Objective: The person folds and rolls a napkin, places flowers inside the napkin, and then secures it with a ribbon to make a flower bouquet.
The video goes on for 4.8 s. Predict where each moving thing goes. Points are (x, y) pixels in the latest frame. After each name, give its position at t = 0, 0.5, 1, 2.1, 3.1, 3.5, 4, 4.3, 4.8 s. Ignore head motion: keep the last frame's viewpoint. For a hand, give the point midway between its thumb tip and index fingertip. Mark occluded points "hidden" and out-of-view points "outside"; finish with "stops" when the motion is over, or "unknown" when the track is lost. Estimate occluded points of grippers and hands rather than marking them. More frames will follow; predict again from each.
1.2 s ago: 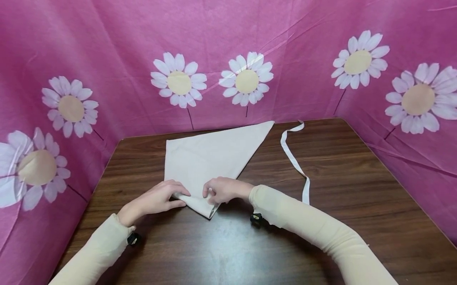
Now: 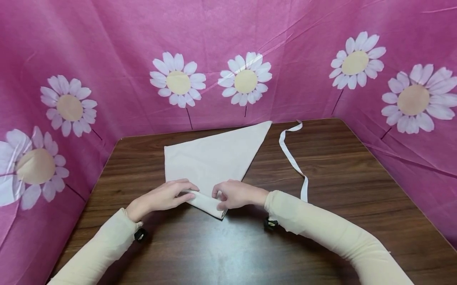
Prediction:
white cloth napkin: (209, 165) (210, 168) (211, 166) (213, 166) (218, 168) (220, 169) (223, 170) (226, 171) (231, 176)
left hand: (199, 196) (197, 194) (209, 210) (215, 200) (226, 204) (228, 211) (236, 207) (241, 208) (245, 208)
right hand: (220, 206) (226, 208) (231, 210) (231, 211) (247, 206) (251, 205) (252, 213) (257, 214) (269, 210)

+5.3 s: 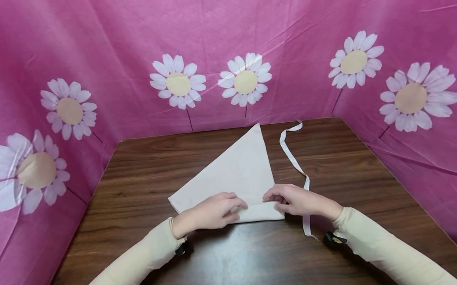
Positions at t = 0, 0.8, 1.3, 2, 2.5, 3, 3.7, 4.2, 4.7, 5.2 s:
left hand: (247, 214) (247, 219) (248, 218) (248, 216) (248, 216) (247, 217) (248, 217) (246, 216) (242, 210) (239, 206)
right hand: (276, 205) (278, 202) (278, 201) (281, 199) (282, 202) (282, 201) (275, 215) (274, 209) (274, 197) (277, 191)

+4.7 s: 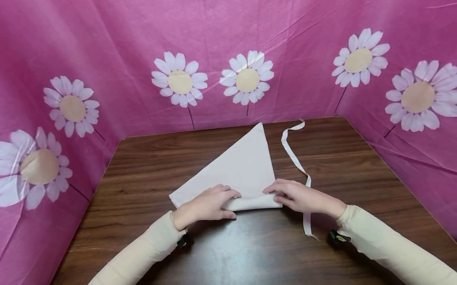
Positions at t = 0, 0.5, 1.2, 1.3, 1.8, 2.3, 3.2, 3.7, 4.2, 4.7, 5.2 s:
left hand: (242, 209) (240, 205) (240, 205) (240, 205) (240, 205) (237, 199) (230, 204) (233, 206) (226, 199) (214, 197) (239, 202)
right hand: (275, 197) (278, 191) (282, 191) (279, 191) (277, 197) (276, 198) (283, 190) (278, 203) (279, 194) (280, 189) (280, 186)

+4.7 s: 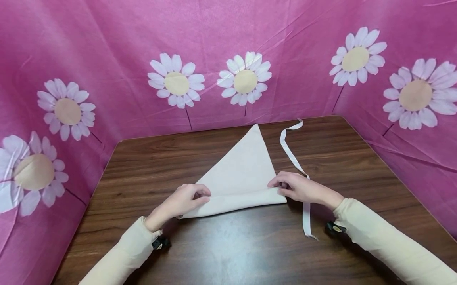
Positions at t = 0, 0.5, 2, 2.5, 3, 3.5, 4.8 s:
left hand: (213, 199) (238, 204) (236, 200) (233, 199) (226, 192) (206, 189) (219, 189)
right hand: (279, 190) (279, 187) (273, 183) (278, 180) (274, 193) (274, 185) (272, 184)

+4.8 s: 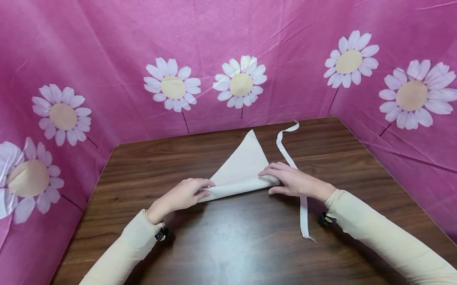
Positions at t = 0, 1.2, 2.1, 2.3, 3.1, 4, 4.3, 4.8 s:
white cloth napkin: (236, 175) (236, 178) (235, 179) (235, 179) (235, 178) (236, 187) stops
left hand: (216, 192) (209, 189) (224, 196) (224, 195) (221, 188) (215, 192) (211, 190) (235, 201)
right hand: (269, 186) (267, 173) (265, 184) (265, 185) (265, 179) (262, 186) (265, 181) (263, 196)

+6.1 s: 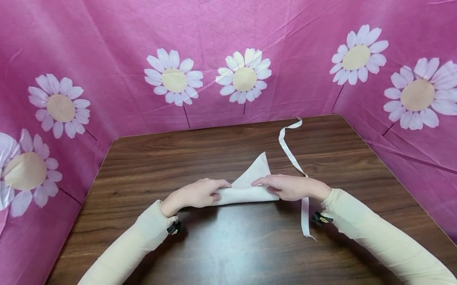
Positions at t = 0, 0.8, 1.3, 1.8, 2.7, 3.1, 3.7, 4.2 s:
left hand: (229, 193) (236, 198) (232, 195) (232, 193) (226, 189) (233, 190) (239, 201) (235, 195)

